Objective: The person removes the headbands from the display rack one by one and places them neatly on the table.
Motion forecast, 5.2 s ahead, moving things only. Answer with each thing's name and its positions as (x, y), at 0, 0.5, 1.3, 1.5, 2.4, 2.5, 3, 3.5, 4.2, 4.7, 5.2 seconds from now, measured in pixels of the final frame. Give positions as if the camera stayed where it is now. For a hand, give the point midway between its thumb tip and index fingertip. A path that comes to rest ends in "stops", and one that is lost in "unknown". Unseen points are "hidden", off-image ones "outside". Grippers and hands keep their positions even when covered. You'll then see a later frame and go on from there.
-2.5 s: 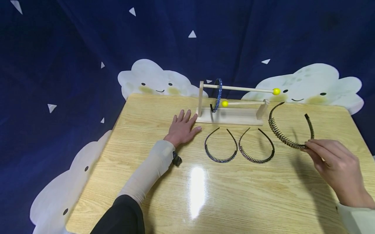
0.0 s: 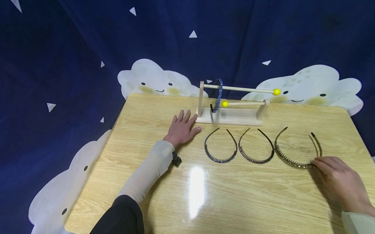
right hand: (317, 164) (316, 162) (315, 164) (316, 165) (311, 153) (304, 147) (283, 131) (261, 118) (236, 109) (222, 103) (219, 102)

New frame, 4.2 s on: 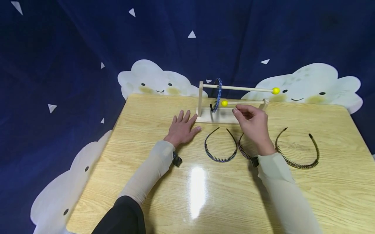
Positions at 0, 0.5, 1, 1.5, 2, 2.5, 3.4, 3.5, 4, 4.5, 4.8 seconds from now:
blue sparkly headband: (220, 91) (220, 91) (220, 90) (222, 88) (226, 82) (230, 76) (239, 80) (240, 82) (237, 98) (233, 123) (232, 138)
right hand: (236, 108) (221, 103) (218, 102) (220, 100) (224, 95) (227, 92) (240, 104) (241, 106) (248, 120) (254, 139) (259, 148)

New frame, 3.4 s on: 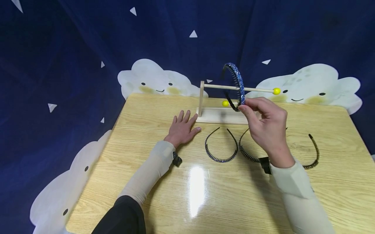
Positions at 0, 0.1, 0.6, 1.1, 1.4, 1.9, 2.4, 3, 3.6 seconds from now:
blue sparkly headband: (240, 80) (241, 82) (239, 98) (235, 123) (234, 138) (235, 161) (235, 178) (234, 190) (234, 195)
right hand: (242, 105) (243, 107) (250, 121) (256, 139) (261, 148) (262, 166) (261, 181) (258, 195) (258, 199)

